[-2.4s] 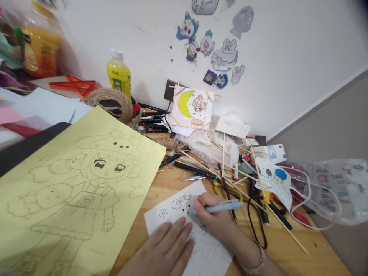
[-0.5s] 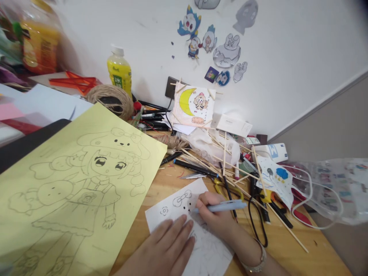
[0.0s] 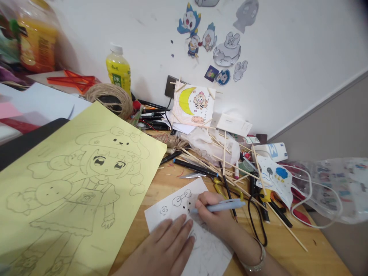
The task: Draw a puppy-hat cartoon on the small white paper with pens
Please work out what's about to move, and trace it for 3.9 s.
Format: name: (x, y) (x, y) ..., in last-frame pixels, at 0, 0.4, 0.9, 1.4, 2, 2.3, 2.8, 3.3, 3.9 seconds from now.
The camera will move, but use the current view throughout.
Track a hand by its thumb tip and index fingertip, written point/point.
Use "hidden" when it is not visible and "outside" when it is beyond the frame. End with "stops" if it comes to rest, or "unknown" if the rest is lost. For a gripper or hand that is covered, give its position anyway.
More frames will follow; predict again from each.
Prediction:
left hand: (170, 262)/(192, 243) (172, 262)/(193, 241) (172, 265)/(193, 241) (170, 272)/(193, 242) (170, 271)/(193, 241) outside/(192, 243) (170, 272)/(193, 241) stops

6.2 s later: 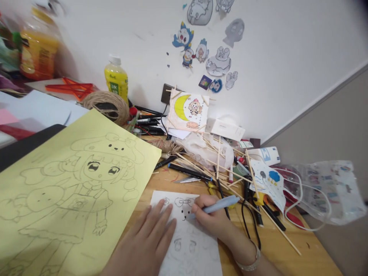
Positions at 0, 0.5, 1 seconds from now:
left hand: (168, 244)/(176, 223) (179, 256)/(180, 225) (178, 257)/(179, 227)

